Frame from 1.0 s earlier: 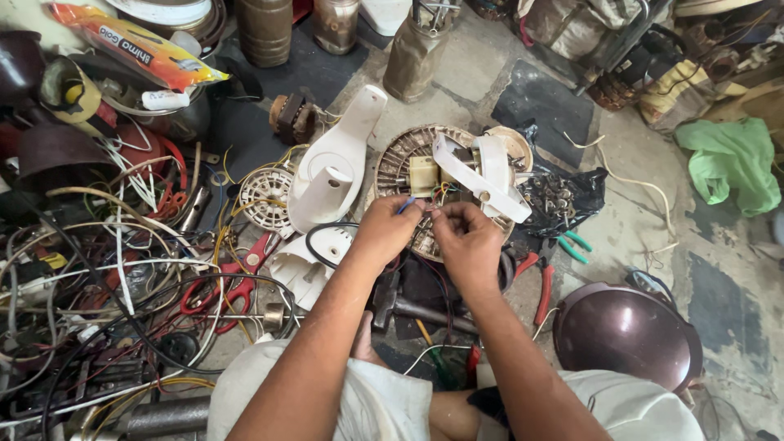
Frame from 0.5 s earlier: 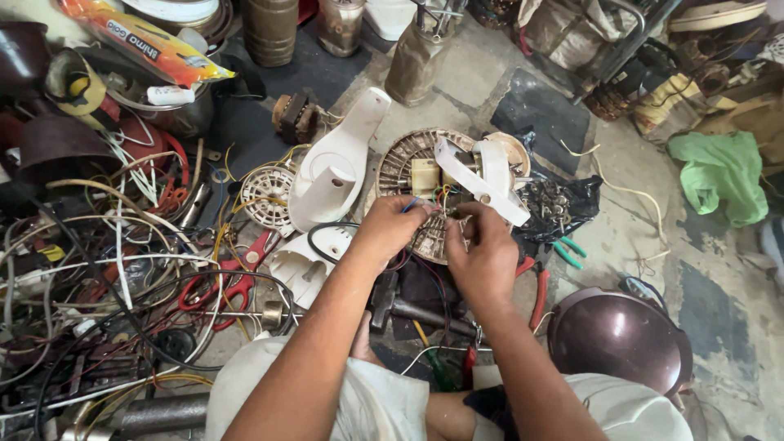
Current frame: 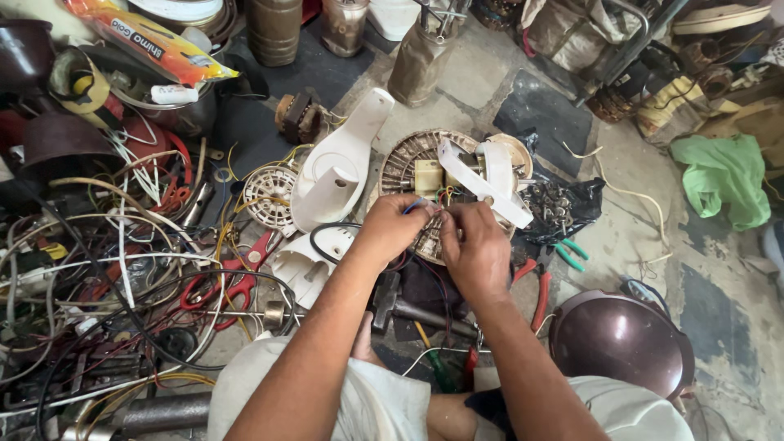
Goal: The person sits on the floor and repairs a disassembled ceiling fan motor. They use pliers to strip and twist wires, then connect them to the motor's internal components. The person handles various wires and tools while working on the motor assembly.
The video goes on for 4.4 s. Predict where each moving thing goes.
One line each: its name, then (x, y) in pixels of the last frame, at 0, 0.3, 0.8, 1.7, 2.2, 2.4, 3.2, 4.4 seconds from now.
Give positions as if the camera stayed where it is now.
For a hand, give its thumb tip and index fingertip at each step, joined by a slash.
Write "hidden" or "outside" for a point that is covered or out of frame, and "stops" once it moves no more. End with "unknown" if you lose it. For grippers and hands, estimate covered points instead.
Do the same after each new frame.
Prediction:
left hand: (430, 211)/(435, 211) (431, 212)/(434, 209) (431, 213)/(433, 210) (430, 213)/(434, 209) (430, 212)/(432, 209) (431, 211)/(432, 207) (396, 208)/(397, 182) (396, 212)/(392, 203)
right hand: (447, 217)/(452, 214) (448, 220)/(449, 217) (442, 217)/(447, 214) (446, 217)/(453, 214) (446, 220)/(452, 214) (445, 207)/(447, 214) (474, 195)/(477, 193) (481, 206)/(480, 206)

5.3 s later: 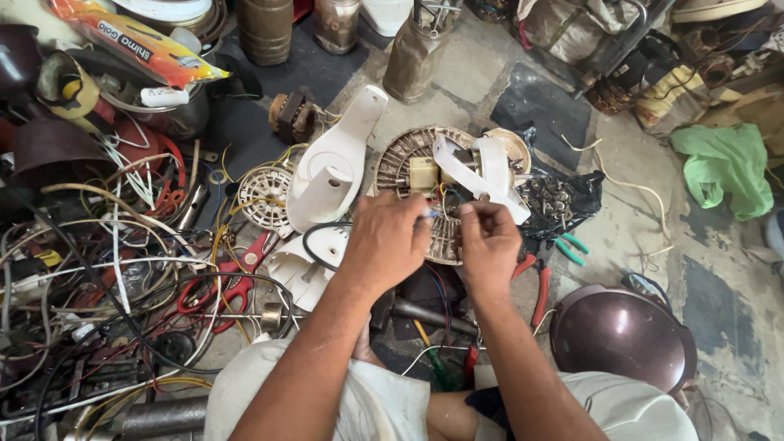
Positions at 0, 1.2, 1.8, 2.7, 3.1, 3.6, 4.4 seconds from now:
left hand: (426, 221)/(420, 212) (434, 210)/(435, 201) (428, 219)/(440, 208) (433, 217)/(440, 206) (430, 217)/(439, 205) (431, 218)/(439, 205) (425, 218)/(427, 206)
right hand: (466, 209)/(467, 212) (458, 216)/(456, 203) (462, 214)/(460, 206) (457, 217)/(461, 210) (457, 222)/(463, 205) (454, 220)/(465, 206) (447, 212)/(452, 208)

